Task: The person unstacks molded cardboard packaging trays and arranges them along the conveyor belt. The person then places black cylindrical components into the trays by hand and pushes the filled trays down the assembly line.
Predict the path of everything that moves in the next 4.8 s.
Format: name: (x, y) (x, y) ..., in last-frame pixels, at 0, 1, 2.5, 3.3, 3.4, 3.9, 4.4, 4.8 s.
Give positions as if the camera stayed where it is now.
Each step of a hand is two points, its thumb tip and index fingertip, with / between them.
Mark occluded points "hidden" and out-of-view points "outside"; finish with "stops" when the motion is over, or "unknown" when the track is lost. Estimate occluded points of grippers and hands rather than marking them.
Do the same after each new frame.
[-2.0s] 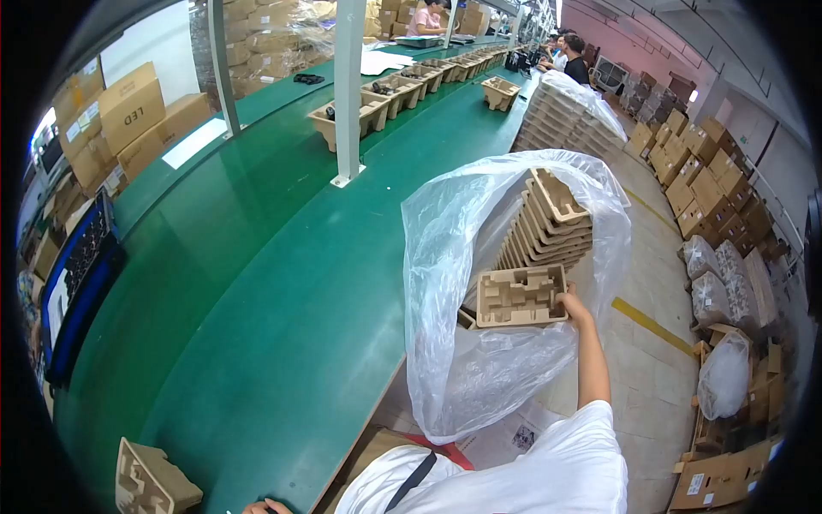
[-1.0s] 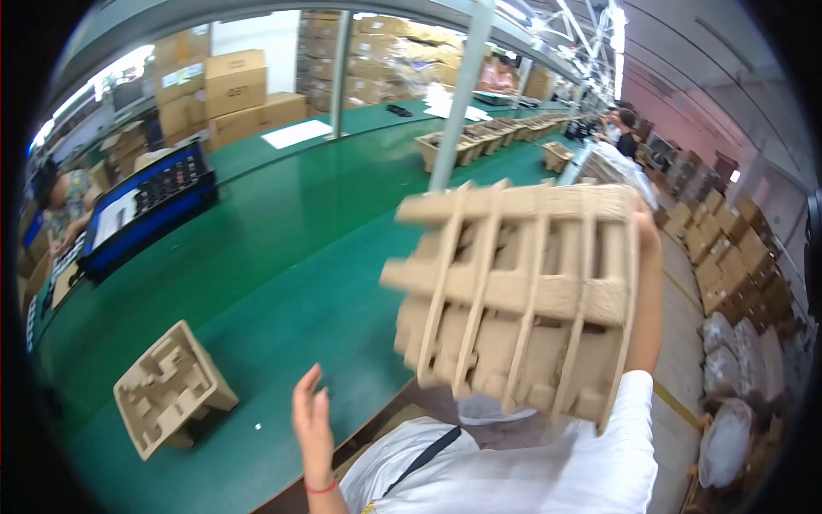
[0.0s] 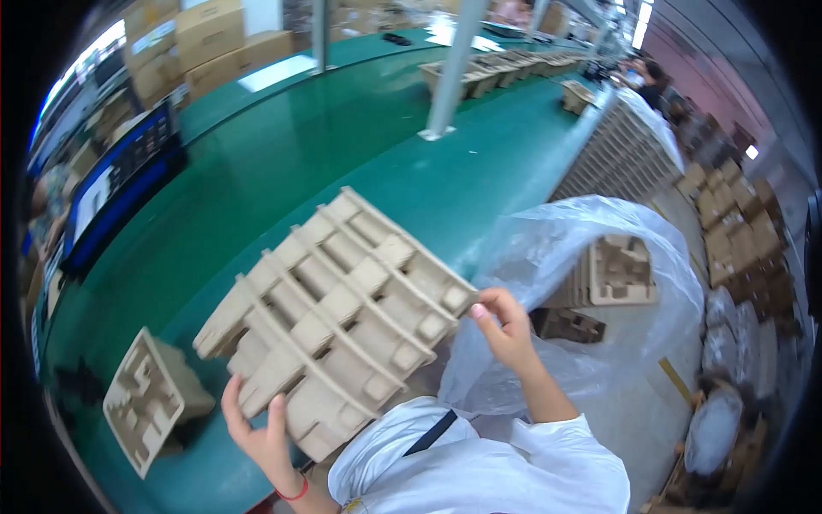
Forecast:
molded cardboard tray: (276, 366) (283, 341) (278, 345) (279, 390) (289, 412) (223, 349) (239, 353) (229, 400)
molded cardboard tray: (347, 311) (315, 269) (348, 281) (343, 200) (319, 196) (311, 183) stops
molded cardboard tray: (316, 334) (268, 315) (276, 337) (282, 385) (305, 408) (157, 367) (184, 373) (163, 330)
nested pair of cardboard trays: (392, 274) (335, 229) (452, 166) stops
left hand: (278, 395)/(242, 379) (304, 340)/(260, 353) (300, 359)/(252, 361) (293, 412)/(252, 398) (307, 439)/(264, 420) (265, 382)/(204, 381) (270, 384)/(218, 402) (248, 411)/(209, 437)
right hand: (474, 306)/(473, 306) (338, 192)/(353, 202) (307, 253)/(306, 237) (316, 166)/(320, 164) (296, 173)/(303, 178) (191, 324)/(200, 294) (216, 297)/(248, 318) (261, 189)/(256, 197)

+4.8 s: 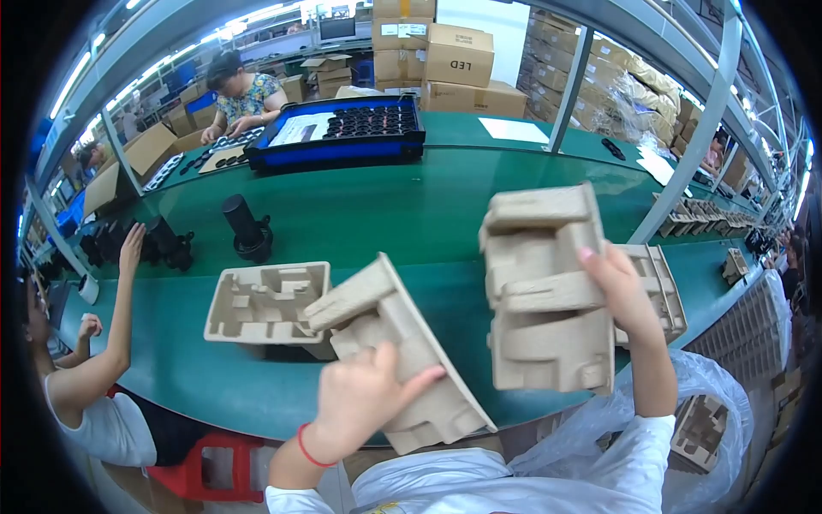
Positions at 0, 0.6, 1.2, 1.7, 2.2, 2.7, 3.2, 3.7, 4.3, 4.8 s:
molded cardboard tray: (392, 360) (427, 378) (447, 390) (419, 359) (416, 352) (414, 344) stops
molded cardboard tray: (547, 290) (590, 332) (585, 350) (570, 336) (601, 322) (561, 342) (555, 344) stops
black cylindrical component: (247, 229) (247, 229) (247, 229) (247, 229) (247, 229) (247, 229) (247, 229) (222, 226) (218, 313) (239, 311)
left hand: (444, 376)/(387, 376) (380, 372)/(386, 354) (409, 459)/(428, 454) (330, 400)/(350, 388) (395, 429)/(403, 413) (325, 419)/(332, 417) (217, 346)/(205, 340) (225, 342)/(210, 338) (227, 344)/(209, 337) (217, 340)/(207, 336)
right hand: (582, 247)/(560, 246) (610, 329)/(610, 293) (590, 334)/(600, 317) (582, 341)/(577, 332) (585, 319)/(599, 329) (568, 330)/(575, 323) (296, 232)/(303, 204) (264, 221)/(250, 191) (262, 320)/(249, 292) (258, 319)/(243, 291)

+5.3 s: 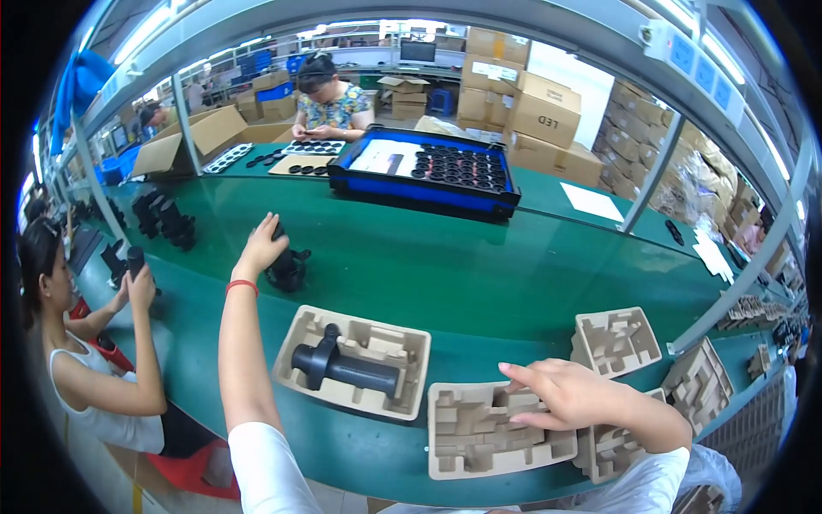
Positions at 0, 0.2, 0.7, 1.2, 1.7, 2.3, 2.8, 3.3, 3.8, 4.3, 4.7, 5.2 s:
molded cardboard tray: (353, 362) (353, 362) (353, 362) (353, 362) (353, 362) (353, 362) (351, 363) (358, 375) (361, 380) stops
molded cardboard tray: (498, 428) (501, 429) (517, 444) (517, 444) (517, 444) (505, 431) (503, 420) (500, 403) (501, 397) (499, 384) stops
black cylindrical component: (285, 261) (284, 266) (523, 370) (509, 431) (482, 434) (477, 437) (481, 427) (480, 408) (482, 406) (488, 396) stops
left hand: (281, 244)/(272, 212) (285, 267)/(275, 236) (460, 423)/(457, 399) (483, 497)/(484, 495) (402, 426)/(408, 412) (415, 435)/(412, 406) (426, 457)/(410, 412) (436, 446)/(418, 420) (434, 442)/(444, 430) (451, 453)/(452, 434) (487, 489)/(487, 474) (483, 474)/(487, 464)
right hand: (517, 419)/(506, 366) (542, 428)/(531, 384) (531, 467)/(528, 393) (532, 463)/(541, 418) (514, 455)/(513, 432) (485, 476)/(482, 424) (488, 472)/(471, 443) (484, 453)/(472, 426) (489, 464)/(476, 432) (505, 483)/(493, 461) (500, 504)/(490, 482) (543, 472)/(518, 460)

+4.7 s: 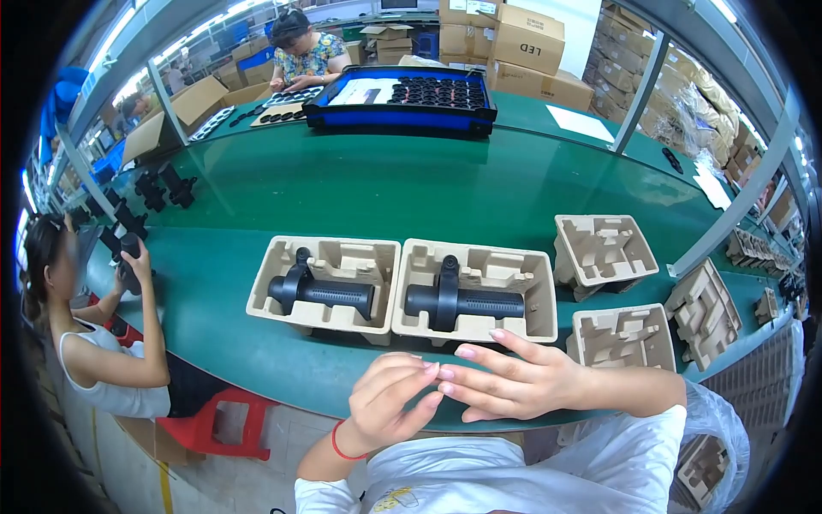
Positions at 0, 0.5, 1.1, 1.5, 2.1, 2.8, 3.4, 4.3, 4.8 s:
molded cardboard tray: (605, 251) (605, 251) (605, 251) (605, 251) (605, 251) (611, 252) (618, 268) stops
left hand: (441, 392)/(434, 369) (437, 373)/(438, 358) (439, 385)/(442, 376) (448, 393)/(459, 390) (427, 337)/(411, 303) (439, 339)/(411, 308) (418, 335)/(417, 314) (423, 294)/(406, 272) (238, 273)/(244, 262)
right hand: (463, 416)/(442, 381) (504, 369)/(474, 354) (505, 348)/(468, 364) (546, 321)/(501, 336) (597, 247)/(597, 244) (599, 273)/(604, 280) (603, 279)/(607, 290) (602, 286)/(609, 290) (610, 269)/(612, 269)

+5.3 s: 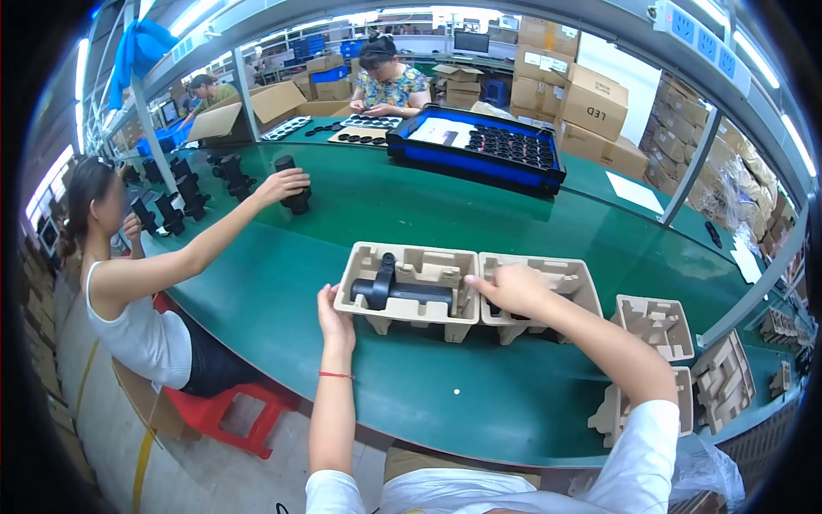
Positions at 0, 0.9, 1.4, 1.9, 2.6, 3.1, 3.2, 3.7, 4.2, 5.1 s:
molded cardboard tray: (408, 284) (553, 230) (584, 235) (584, 235) (593, 248) (599, 258) (602, 257) (627, 265) stops
molded cardboard tray: (539, 292) (632, 260) (653, 262) (653, 262) (662, 266) (671, 272) (673, 271) (694, 279) stops
molded cardboard tray: (652, 328) (652, 328) (652, 328) (652, 328) (652, 328) (652, 328) (652, 328) (652, 328) (656, 321) (686, 315)
black cylindrical component: (293, 184) (293, 184) (293, 184) (293, 184) (293, 184) (293, 184) (293, 184) (293, 184) (393, 168) (722, 343)
left hand: (324, 285)/(343, 283) (365, 286)/(368, 289) (378, 300)/(376, 301) (397, 240)/(394, 240) (564, 252)/(558, 239) (562, 258)/(552, 239) (527, 244)/(520, 220) (329, 154)/(312, 131) (335, 194)/(339, 170) (677, 397)/(670, 354)
right hand: (471, 281)/(504, 300) (595, 239)/(597, 237) (618, 228)/(625, 232) (629, 327)/(638, 327) (631, 269)/(638, 272) (643, 273)/(650, 275) (651, 267)/(658, 266) (667, 284)/(678, 249) (670, 326)/(681, 299) (707, 370)/(707, 324)

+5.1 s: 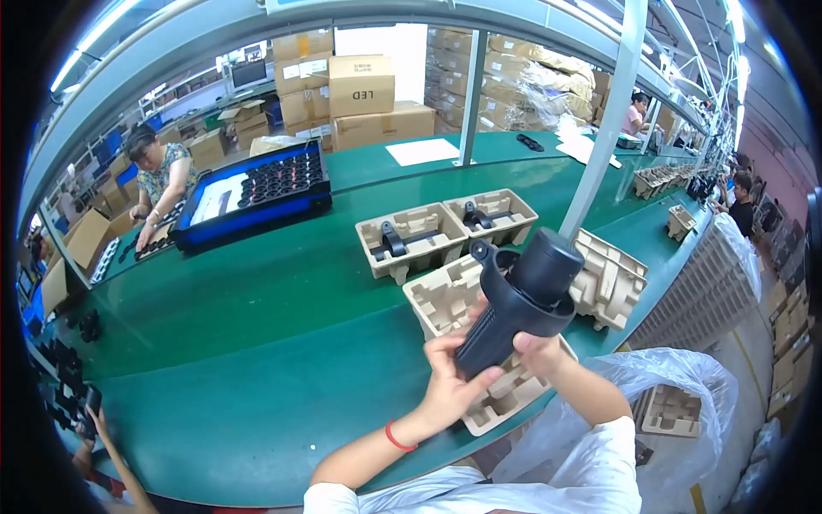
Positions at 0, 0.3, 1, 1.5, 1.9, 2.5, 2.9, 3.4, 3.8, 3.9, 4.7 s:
molded cardboard tray: (450, 296) (457, 298) (442, 302) (295, 284) (345, 255) (358, 253) stops
molded cardboard tray: (511, 385) (511, 385) (511, 385) (500, 380) (503, 376) (465, 381) (327, 398) (307, 400) (309, 407) (312, 410) (277, 408)
nested pair of cardboard trays: (608, 280) (608, 280) (608, 280) (608, 280) (608, 280) (608, 280) (608, 280) (608, 280) (608, 280) (608, 280) (581, 295)
black cylindrical component: (519, 302) (462, 291) (424, 309) (342, 259) stops
left hand: (498, 373)/(459, 339) (438, 322)/(408, 300) (398, 332)/(385, 308) (250, 310)/(253, 306) (296, 279)/(300, 272) (334, 352)/(334, 344) (281, 422)/(257, 382) (228, 391)/(241, 374) (230, 405)/(256, 398) (232, 415)/(248, 397) (216, 423)/(220, 405)
right hand: (509, 343)/(496, 282) (496, 295)/(475, 270) (438, 317)/(428, 290) (502, 376)/(497, 363) (504, 376)/(497, 366) (462, 383)/(455, 369) (314, 411)/(304, 392) (363, 388)/(354, 370) (368, 400)/(357, 381) (379, 374)/(374, 367) (579, 273)/(587, 269)

